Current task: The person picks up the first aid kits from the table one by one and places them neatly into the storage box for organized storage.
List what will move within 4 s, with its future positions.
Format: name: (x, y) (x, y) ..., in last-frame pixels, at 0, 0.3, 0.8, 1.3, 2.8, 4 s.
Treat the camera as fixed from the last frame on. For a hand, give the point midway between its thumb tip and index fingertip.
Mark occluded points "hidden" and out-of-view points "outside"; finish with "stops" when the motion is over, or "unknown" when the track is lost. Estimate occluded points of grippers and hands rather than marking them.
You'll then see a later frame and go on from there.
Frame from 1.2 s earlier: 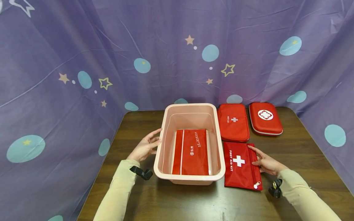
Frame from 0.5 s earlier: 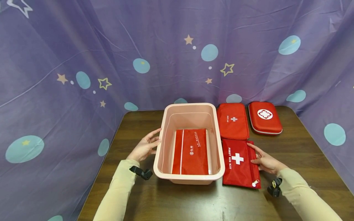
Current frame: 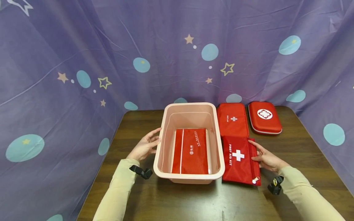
flat red FIRST AID KIT pouch with large white cross: (241, 160) (242, 158) (243, 156) (243, 154) (243, 148) (245, 139)
right hand: (245, 148) (247, 146) (247, 144) (247, 142) (249, 137) (253, 128)

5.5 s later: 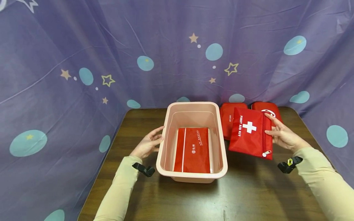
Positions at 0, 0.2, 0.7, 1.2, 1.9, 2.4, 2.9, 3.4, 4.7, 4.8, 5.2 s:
flat red FIRST AID KIT pouch with large white cross: (251, 133) (252, 132) (252, 129) (254, 127) (253, 121) (251, 116) (243, 113) (233, 111) (207, 115) (205, 115) (198, 119)
right hand: (261, 122) (262, 121) (263, 119) (265, 116) (265, 110) (264, 104) (255, 101) (244, 99) (218, 103) (216, 104) (208, 107)

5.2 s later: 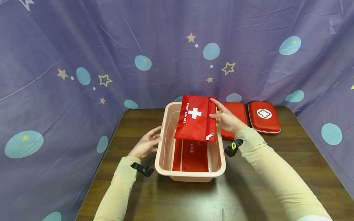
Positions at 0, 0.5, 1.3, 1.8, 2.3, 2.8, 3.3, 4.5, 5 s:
flat red FIRST AID KIT pouch with large white cross: (196, 118) (192, 118) (185, 129) (185, 135) (185, 137) (185, 140) (183, 141) (180, 148) (187, 151)
right hand: (206, 106) (202, 109) (193, 117) (190, 122) (188, 124) (186, 126) (185, 128) (183, 132) (188, 127)

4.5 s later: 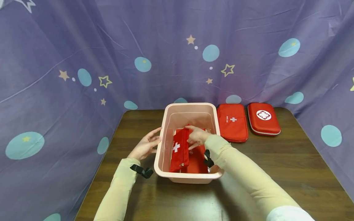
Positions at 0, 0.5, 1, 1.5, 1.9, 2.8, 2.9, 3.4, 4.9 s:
flat red FIRST AID KIT pouch with large white cross: (180, 150) (186, 153) stops
right hand: (183, 134) (188, 128) (192, 122) (200, 121) (205, 122) (215, 125) (217, 126) (222, 130) (236, 136)

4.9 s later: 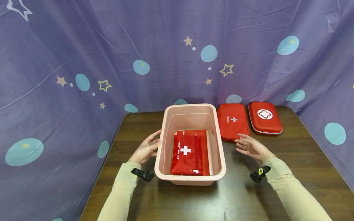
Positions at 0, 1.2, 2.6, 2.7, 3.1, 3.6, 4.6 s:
right hand: (236, 136) (241, 130) (243, 132) (243, 131) (240, 130) (238, 130) (235, 131)

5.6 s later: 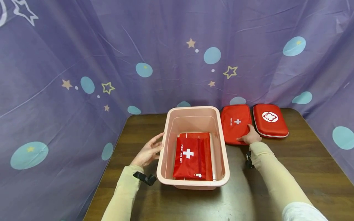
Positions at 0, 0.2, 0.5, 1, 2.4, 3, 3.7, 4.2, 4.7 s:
right hand: (239, 131) (240, 130) (244, 128) (246, 130) (248, 133) (249, 133) (251, 132) (251, 132) (253, 128)

